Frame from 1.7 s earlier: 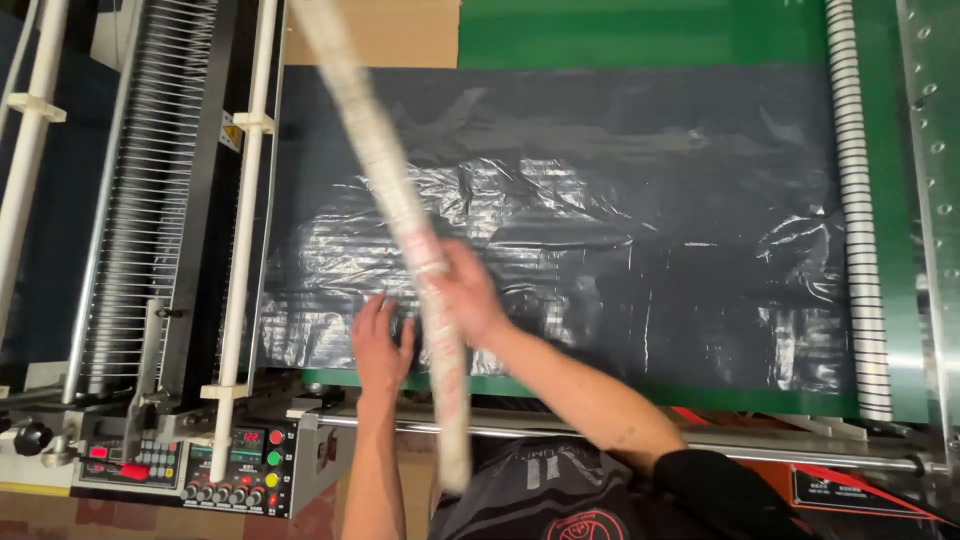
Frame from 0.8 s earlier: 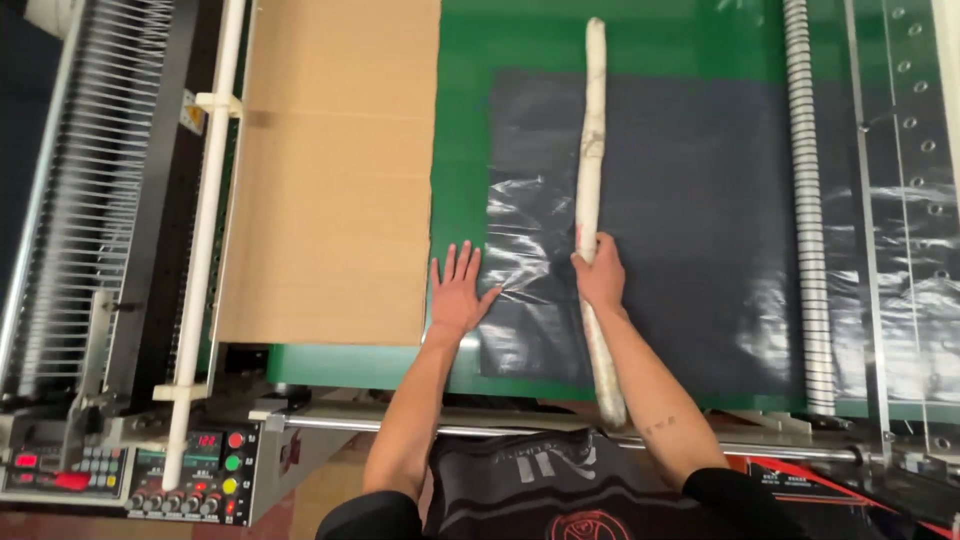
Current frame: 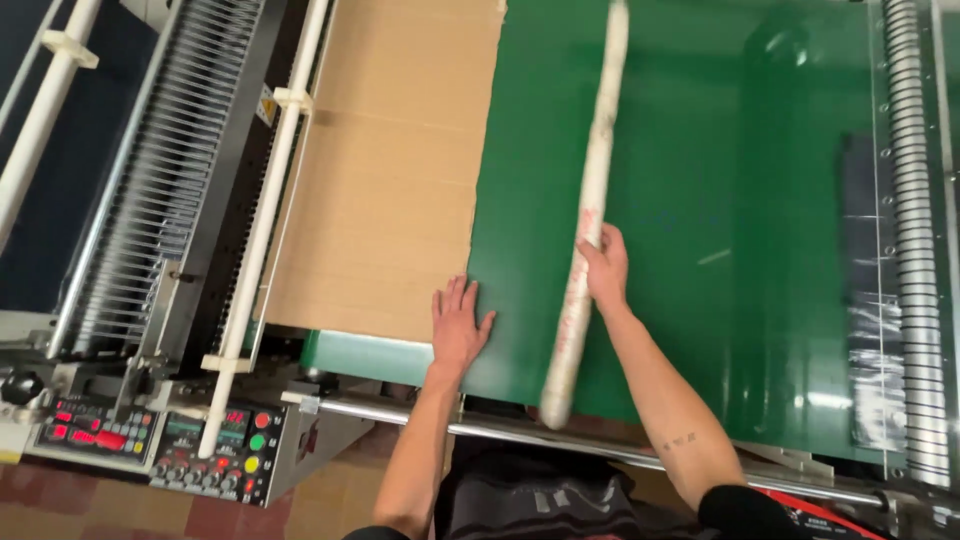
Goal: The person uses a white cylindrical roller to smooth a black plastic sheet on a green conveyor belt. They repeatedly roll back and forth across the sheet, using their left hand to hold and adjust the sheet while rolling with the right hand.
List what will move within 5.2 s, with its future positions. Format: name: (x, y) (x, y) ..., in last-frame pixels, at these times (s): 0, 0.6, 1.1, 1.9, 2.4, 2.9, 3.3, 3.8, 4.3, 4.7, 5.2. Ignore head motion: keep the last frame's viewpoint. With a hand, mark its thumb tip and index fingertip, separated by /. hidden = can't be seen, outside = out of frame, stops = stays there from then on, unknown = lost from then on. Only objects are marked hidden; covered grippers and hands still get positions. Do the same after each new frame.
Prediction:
white cylindrical roller: (593, 210) (485, 189) (822, 264) (607, 203) (439, 216) (383, 227) (708, 237) (761, 234) (534, 211) (480, 216) (846, 261)
black plastic sheet: hidden (437, 218) (561, 248) (574, 241) (575, 251) (575, 251) hidden hidden hidden hidden hidden
black plastic sheet: hidden hidden hidden hidden hidden (415, 215) (577, 248) (568, 246) (587, 250) (725, 274) hidden
black plastic sheet: hidden hidden hidden hidden hidden hidden hidden hidden hidden (442, 223) (573, 250)
left hand: (492, 315)/(473, 283) (398, 313)/(386, 297) (515, 315)/(499, 273) (511, 326)/(489, 283) (379, 329)/(365, 311) (392, 316)/(381, 296) (457, 328)/(452, 306) (513, 346)/(506, 312) (432, 336)/(426, 318) (406, 334)/(403, 323) (503, 343)/(505, 318)
right hand: (580, 241)/(594, 225) (488, 238)/(503, 218) (798, 285)/(820, 279) (601, 229)/(612, 205) (436, 265)/(443, 223) (389, 274)/(399, 236) (697, 268)/(712, 256) (745, 279)/(770, 261) (525, 243)/(531, 219) (493, 256)/(498, 237) (828, 290)/(852, 277)

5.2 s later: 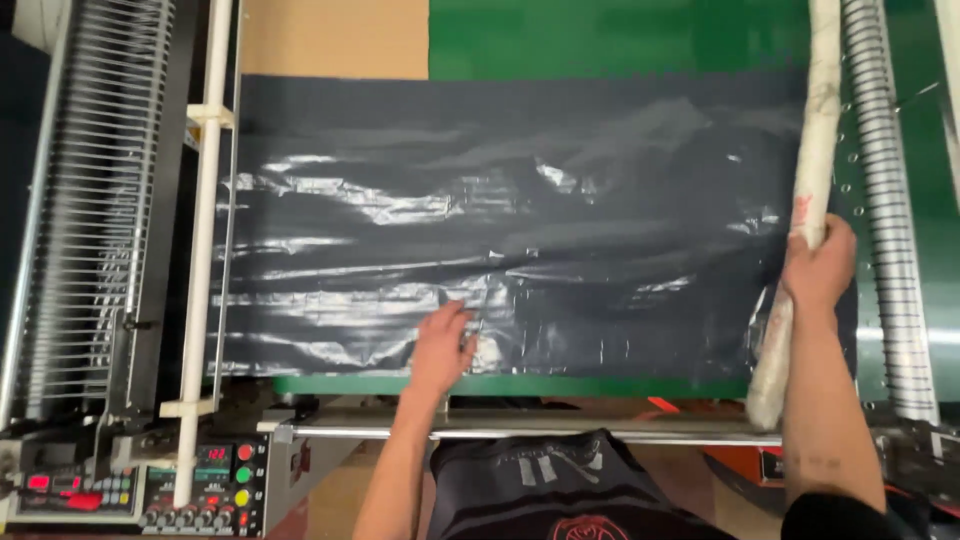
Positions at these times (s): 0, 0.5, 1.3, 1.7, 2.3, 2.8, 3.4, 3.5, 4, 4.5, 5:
white cylindrical roller: (810, 202) (593, 179) (530, 183) (794, 194) (478, 186) (378, 198) (796, 213) (776, 193) (527, 187) (367, 202) (795, 220)
black plastic sheet: hidden hidden (490, 221) (524, 226) (526, 226) (637, 230) hidden hidden hidden hidden hidden
black plastic sheet: hidden hidden hidden hidden hidden (359, 222) (520, 221) (521, 217) (503, 214) (635, 225) hidden
black plastic sheet: hidden hidden hidden hidden hidden hidden hidden hidden hidden (355, 208) (519, 212)
left hand: (474, 334)/(473, 308) (466, 337)/(459, 311) (385, 336)/(381, 325) (483, 343)/(476, 305) (397, 342)/(382, 321) (343, 323)/(327, 307) (500, 254)/(469, 205) (516, 255)/(487, 203) (431, 299)/(392, 258) (348, 331)/(329, 316) (429, 288)/(409, 259)
right hand: (795, 234)/(818, 217) (587, 219)/(594, 197) (535, 228)/(548, 214) (778, 232)/(800, 221) (482, 216)/(487, 190) (389, 231)/(405, 209) (778, 244)/(803, 235) (759, 237)/(786, 225) (533, 206)/(535, 187) (386, 230)/(392, 208) (779, 251)/(795, 247)

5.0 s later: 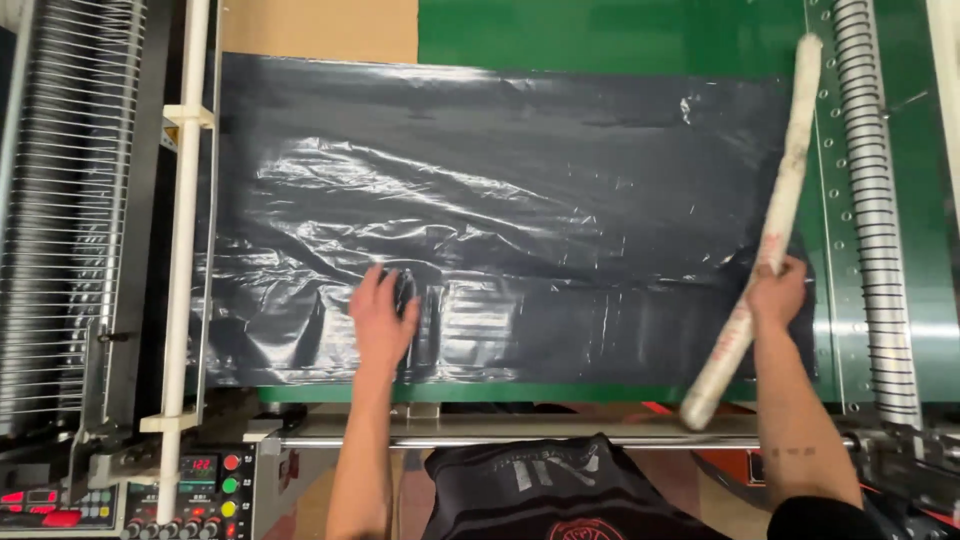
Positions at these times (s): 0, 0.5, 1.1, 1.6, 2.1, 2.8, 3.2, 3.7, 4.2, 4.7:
white cylindrical roller: (777, 233) (674, 186) (311, 223) (735, 219) (695, 194) (314, 195) (686, 228) (731, 209) (448, 168) (512, 226)
black plastic sheet: (507, 225) (521, 227) (627, 236) hidden hidden hidden hidden hidden hidden hidden
black plastic sheet: hidden hidden (350, 217) (517, 234) (527, 236) (653, 244) hidden hidden hidden hidden
black plastic sheet: hidden hidden hidden hidden hidden (362, 211) (487, 233) (526, 237) (542, 231) (705, 238)
left hand: (417, 301)/(396, 273) (490, 301)/(458, 242) (339, 340)/(316, 325) (387, 335)/(380, 317) (483, 310)/(455, 261) (336, 330)/(318, 310) (387, 333)/(378, 316) (464, 314)/(433, 272) (362, 323)/(340, 301) (365, 335)/(354, 318)
right hand: (762, 263)/(777, 259) (663, 227)/(680, 209) (332, 268)/(335, 236) (731, 249)/(751, 240) (684, 232)/(701, 218) (360, 265)/(362, 238) (684, 248)/(692, 248) (712, 243)/(729, 237) (458, 234)/(459, 216) (521, 236)/(529, 227)

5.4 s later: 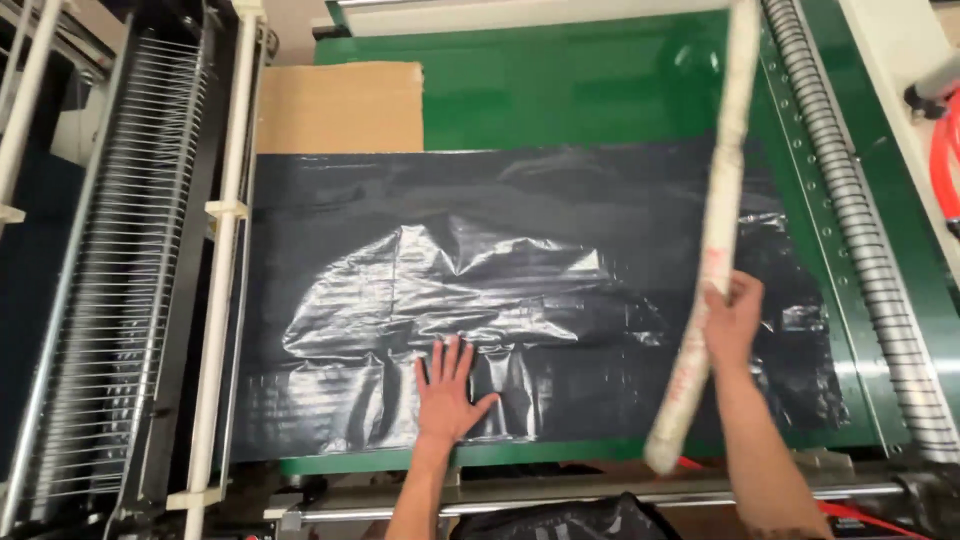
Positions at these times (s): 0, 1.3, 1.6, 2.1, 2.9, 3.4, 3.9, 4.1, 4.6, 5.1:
white cylindrical roller: (718, 240) (768, 271) (740, 258) (496, 268) (673, 260) (559, 275) (537, 285) (508, 255) (329, 332) (686, 250)
black plastic sheet: hidden (527, 293) (532, 297) (544, 300) (565, 295) (687, 291) (783, 290) (783, 290) hidden hidden
black plastic sheet: hidden hidden hidden hidden hidden hidden hidden hidden (299, 323) (543, 290)
left hand: (499, 394)/(469, 344) (441, 351)/(406, 318) (499, 341)/(464, 298) (412, 397)/(370, 369) (567, 338)/(550, 292) (517, 331)/(489, 292) (494, 347)/(462, 314) (439, 358)/(402, 334) (323, 371)/(294, 358) (434, 366)/(411, 340)
right hand: (711, 288)/(731, 276) (757, 287)/(770, 283) (737, 289)/(755, 281) (503, 300)/(507, 272) (661, 282)/(683, 267) (555, 306)/(573, 286) (537, 311)/(551, 289) (509, 292)/(523, 268) (343, 380)/(347, 329) (676, 276)/(693, 265)

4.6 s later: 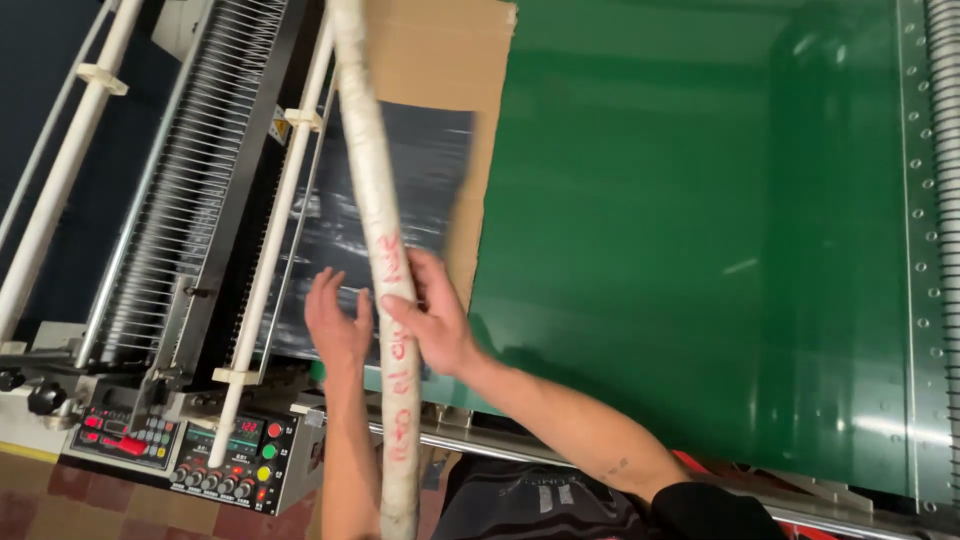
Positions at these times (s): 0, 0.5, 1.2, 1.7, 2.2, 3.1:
white cylindrical roller: (386, 247) (751, 252) (669, 211) (488, 229) (435, 237) (805, 273)
black plastic sheet: (360, 233) (591, 261) (583, 259) (586, 265) (592, 267) hidden
left hand: (367, 290)/(344, 271) (469, 310)/(452, 281) (500, 327)/(471, 281) (448, 326)/(419, 291) (413, 318)/(392, 292) (458, 326)/(444, 298)
right hand: (390, 295)/(402, 250) (733, 277)/(753, 269) (658, 256)/(680, 236) (488, 268)/(496, 232) (447, 286)/(452, 245) (791, 298)/(811, 293)

